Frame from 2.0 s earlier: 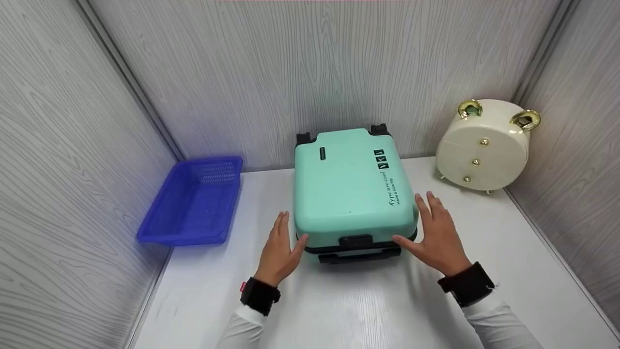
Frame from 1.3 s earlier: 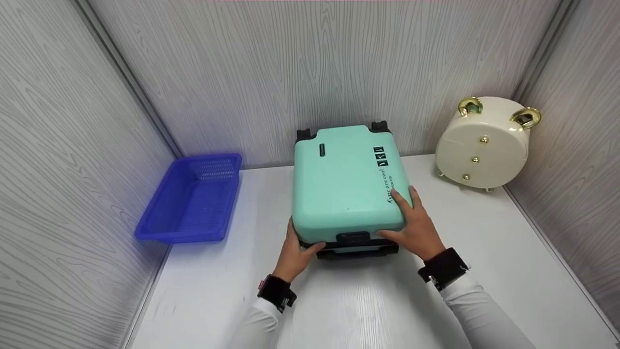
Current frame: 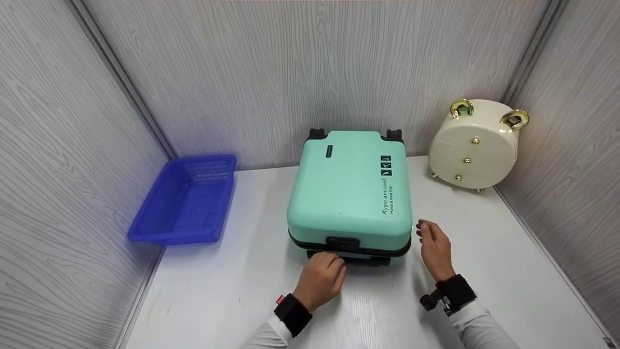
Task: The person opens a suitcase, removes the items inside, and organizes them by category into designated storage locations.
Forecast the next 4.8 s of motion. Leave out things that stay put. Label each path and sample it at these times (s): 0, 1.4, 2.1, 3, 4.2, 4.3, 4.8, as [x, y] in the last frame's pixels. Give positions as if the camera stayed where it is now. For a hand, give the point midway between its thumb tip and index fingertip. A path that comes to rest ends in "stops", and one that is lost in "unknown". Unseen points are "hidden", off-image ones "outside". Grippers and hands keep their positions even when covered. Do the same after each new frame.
left hand: [338, 259] [340, 256] [340, 256] [341, 256] [361, 260] [360, 260] [332, 262]
right hand: [415, 216] [409, 227] [412, 244] [369, 259] [366, 220] stops

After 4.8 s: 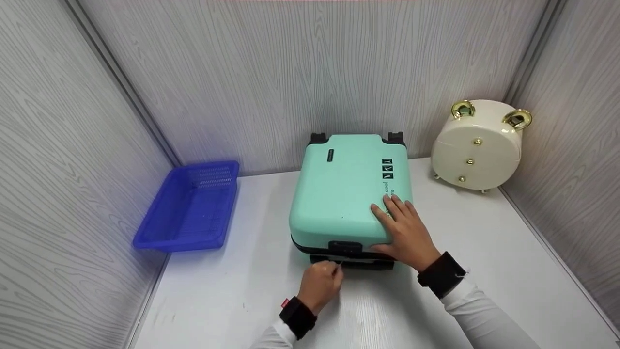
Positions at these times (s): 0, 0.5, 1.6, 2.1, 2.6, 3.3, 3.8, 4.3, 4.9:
left hand: [335, 266] [295, 259] [284, 226] [288, 203] [301, 197] [318, 219] [308, 216] [280, 170] [283, 172]
right hand: [368, 223] [368, 224] [368, 223] [412, 227] [396, 233] [413, 209] [414, 196] [396, 238] [383, 243]

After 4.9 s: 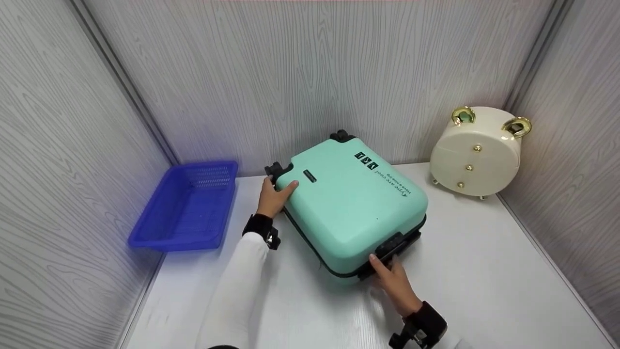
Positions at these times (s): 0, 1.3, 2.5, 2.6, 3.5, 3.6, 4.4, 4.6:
left hand: [280, 173] [290, 194] [295, 220] [297, 224] [313, 234] [314, 234] [332, 230] [341, 229]
right hand: [380, 248] [414, 211] [408, 211] [411, 209] [400, 220] [400, 220] [380, 231] [369, 240]

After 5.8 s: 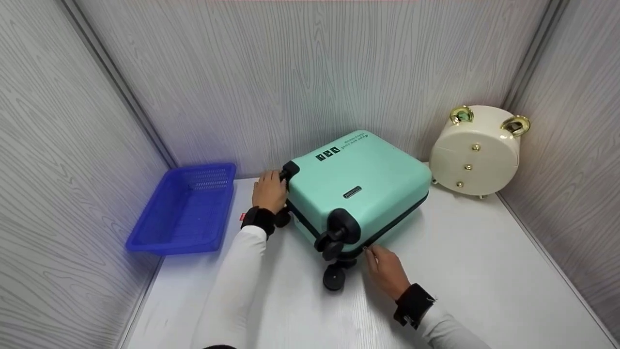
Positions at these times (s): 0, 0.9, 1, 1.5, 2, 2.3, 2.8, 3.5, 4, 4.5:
left hand: [278, 171] [280, 197] [283, 199] [288, 201] [288, 201] [291, 202] [308, 212] [309, 212] [288, 219] [309, 247]
right hand: [363, 252] [386, 232] [390, 228] [398, 234] [372, 257] [369, 252] [385, 232] [343, 242] [345, 225] [375, 196]

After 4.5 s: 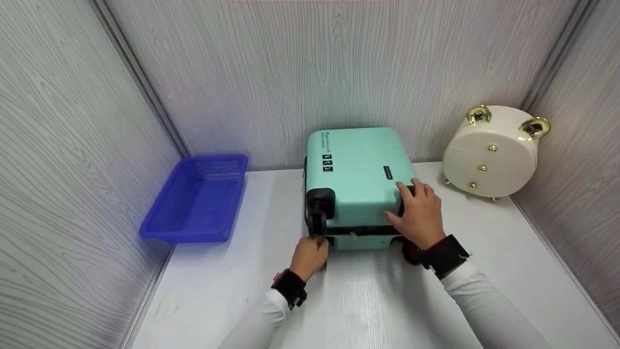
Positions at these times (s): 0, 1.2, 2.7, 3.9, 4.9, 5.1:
left hand: [319, 241] [342, 243] [294, 221] [315, 184] [296, 180] unknown
right hand: [387, 194] [401, 193] [400, 196] [407, 195] [392, 159] unknown

